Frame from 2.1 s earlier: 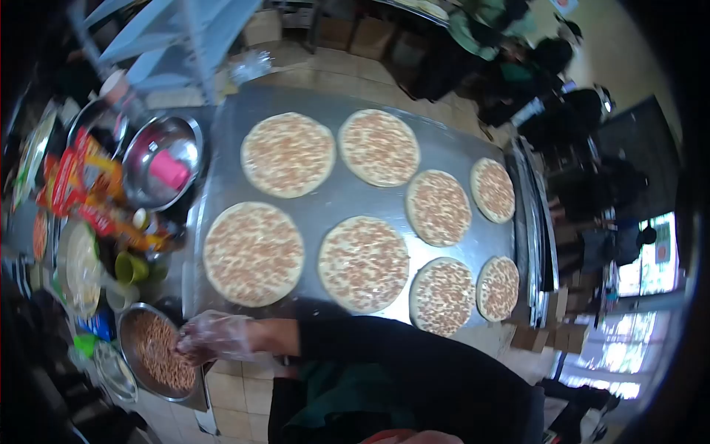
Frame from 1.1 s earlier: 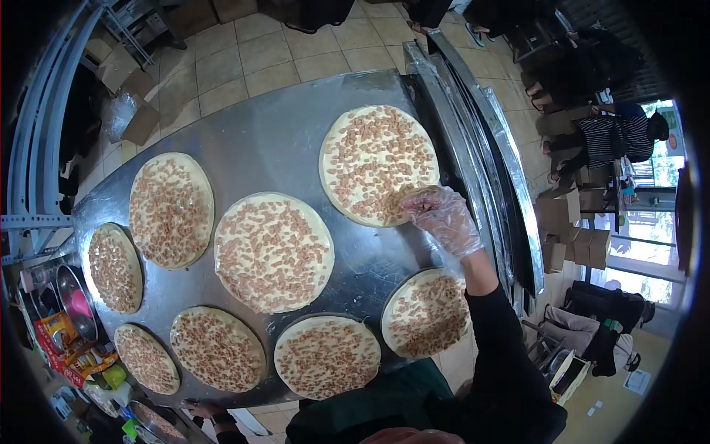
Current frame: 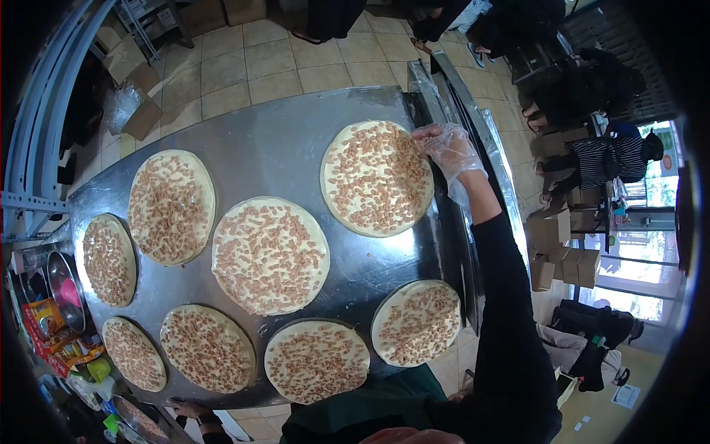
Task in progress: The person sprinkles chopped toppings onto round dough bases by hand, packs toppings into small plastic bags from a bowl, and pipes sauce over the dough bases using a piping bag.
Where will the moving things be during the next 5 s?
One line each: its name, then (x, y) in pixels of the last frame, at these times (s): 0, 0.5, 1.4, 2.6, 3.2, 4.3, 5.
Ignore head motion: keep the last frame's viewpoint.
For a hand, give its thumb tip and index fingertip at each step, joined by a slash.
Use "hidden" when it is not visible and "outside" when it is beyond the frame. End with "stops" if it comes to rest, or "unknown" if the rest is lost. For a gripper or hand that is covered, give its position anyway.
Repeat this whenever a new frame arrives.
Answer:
handful of chopped toppings: (423, 139) (385, 143) (420, 174) (438, 181) (437, 182) (440, 148) (386, 179)
right hand: (422, 148)/(418, 139) (387, 151)/(380, 145) (419, 182)/(417, 173) (437, 187)/(434, 180) (436, 189)/(433, 180) (440, 150)/(433, 142) (387, 187)/(381, 175)

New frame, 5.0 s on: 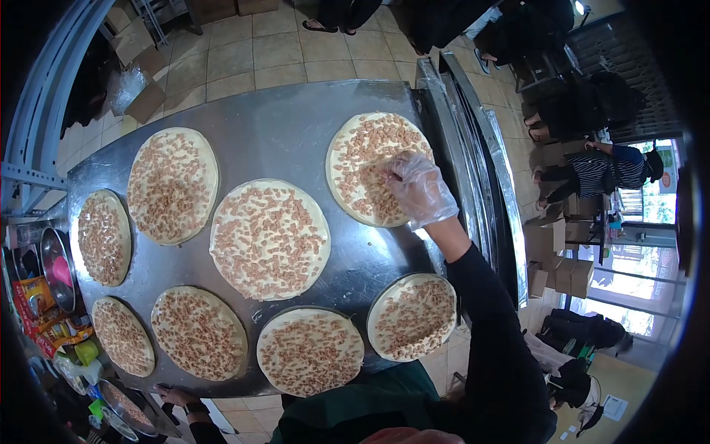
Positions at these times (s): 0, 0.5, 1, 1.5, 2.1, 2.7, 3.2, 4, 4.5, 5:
handful of chopped toppings: (392, 169) (355, 150) (310, 201) (270, 181) hidden hidden hidden hidden hidden hidden
left hand: (153, 383)/(160, 382) (157, 384)/(157, 384) (157, 385)/(161, 385) (154, 384)/(162, 385) (155, 385)/(162, 384) (155, 385)/(162, 384) (158, 385)/(162, 386) (155, 386)/(157, 388) (174, 438)/outside (165, 432)/(171, 432)
right hand: (392, 176)/(388, 164) (356, 161)/(351, 150) (311, 208)/(305, 198) (265, 184)/(269, 178) (374, 237)/(368, 229) (344, 256)/(341, 248) (239, 271)/(231, 254) (166, 280)/(162, 268) (125, 347)/(116, 338) (144, 420)/(145, 418)

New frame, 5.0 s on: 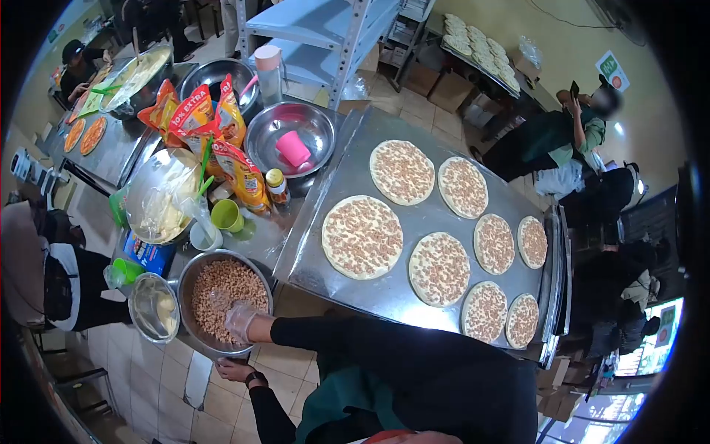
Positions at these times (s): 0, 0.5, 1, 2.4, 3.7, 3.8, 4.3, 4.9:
handful of chopped toppings: hidden (236, 304) (481, 256) (521, 242) (504, 227) (511, 233) hidden hidden
left hand: (218, 359)/(215, 363) (216, 358)/(213, 361) (318, 314)/(306, 315) (327, 288)/(318, 295) (329, 286)/(318, 293) (330, 287)/(317, 295) (325, 293)/(317, 295) (334, 289)/(309, 292)
right hand: (241, 328)/(241, 327) (227, 313)/(226, 314) (481, 258)/(476, 253) (520, 243)/(517, 240) (504, 229)/(500, 226) (509, 233)/(507, 229) (456, 257)/(451, 249) (240, 324)/(243, 322)

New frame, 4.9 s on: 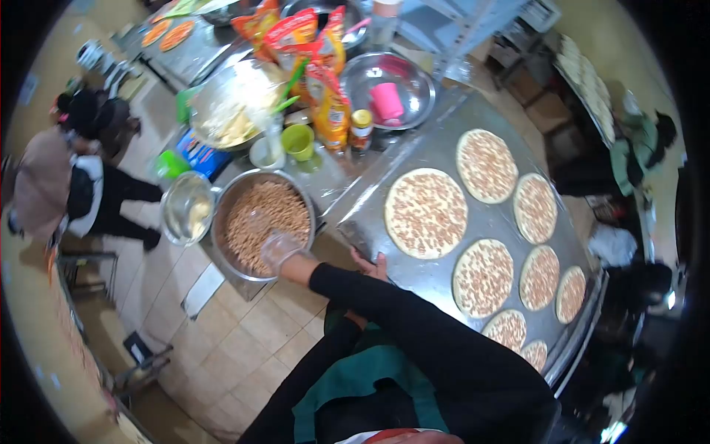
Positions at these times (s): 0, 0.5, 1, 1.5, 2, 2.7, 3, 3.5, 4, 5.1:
handful of chopped toppings: hidden (263, 237) (397, 244) (463, 209) (457, 201) (445, 221) (499, 260) (504, 276) hidden hidden
left hand: (379, 254)/(352, 247) (373, 251)/(353, 245) (363, 242)/(349, 239) (360, 234)/(342, 239) (362, 235)/(340, 238) (361, 234)/(339, 238) (362, 234)/(342, 236) (362, 233)/(342, 237) (365, 235)/(341, 237) (466, 286)/(472, 281)
right hand: (269, 254)/(273, 252) (254, 243)/(255, 243) (399, 251)/(387, 239) (463, 208)/(460, 201) (455, 207)/(451, 201) (445, 227)/(439, 219) (496, 262)/(493, 256) (502, 280)/(501, 272) (495, 223)/(492, 218) (513, 306)/(512, 299)

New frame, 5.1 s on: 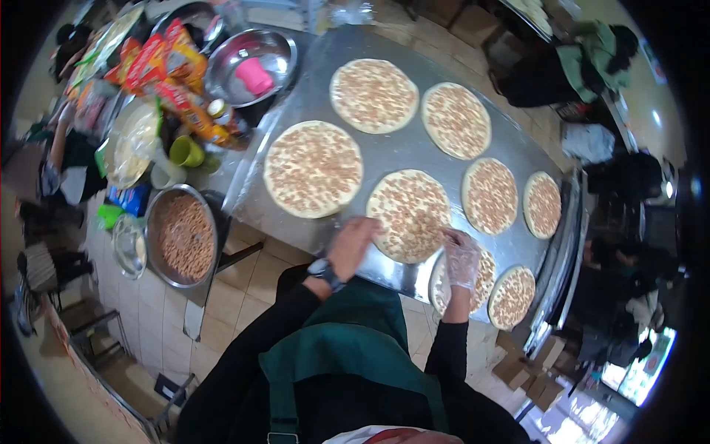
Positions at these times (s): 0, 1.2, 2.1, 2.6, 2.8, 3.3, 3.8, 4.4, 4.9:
handful of chopped toppings: hidden (183, 242) (412, 240) (416, 225) (438, 223) (456, 213) (489, 213) (535, 194) (527, 214)
left hand: (373, 233)/(377, 227) (261, 296)/(263, 292) (240, 221)/(245, 224) (241, 221)/(249, 222) (241, 221)/(250, 223) (242, 221)/(251, 227) (240, 222)/(247, 227) (246, 215)/(248, 220) (252, 214)/(259, 219)
right hand: (451, 240)/(447, 232) (179, 258)/(180, 254) (411, 245)/(405, 236) (415, 229)/(409, 224) (436, 226)/(430, 219) (456, 216)/(452, 211) (488, 214)/(485, 209) (534, 195)/(529, 188) (523, 216)/(527, 205)

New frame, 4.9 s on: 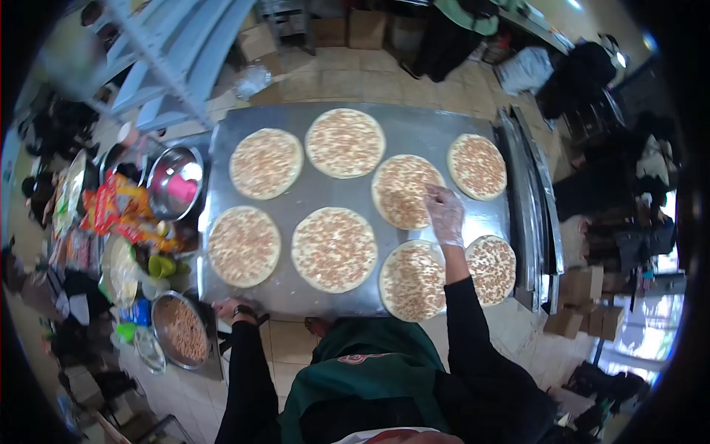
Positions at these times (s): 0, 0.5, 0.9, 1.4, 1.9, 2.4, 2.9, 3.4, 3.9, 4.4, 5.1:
handful of chopped toppings: hidden hidden (190, 345) (173, 329) (335, 141) (367, 116) (357, 134) (345, 140) hidden hidden hidden
left hand: (218, 296)/(228, 298) (256, 373)/(249, 370) (265, 419)/(269, 418) (244, 391)/(246, 390) (271, 370)/(271, 369) (281, 368)/(279, 367) (282, 372)/(279, 370) (282, 372)/(278, 370) (247, 343)/(226, 324) (185, 360)/(162, 361) (179, 353)/(169, 351)
right hand: (429, 198)/(428, 186) (211, 351)/(207, 347) (195, 352)/(195, 349) (170, 331)/(169, 329) (328, 145)/(329, 146) (358, 112)/(358, 115) (352, 139)/(351, 137) (337, 144)/(338, 145) (268, 189)/(275, 170) (173, 350)/(161, 333) (159, 333)/(157, 328)

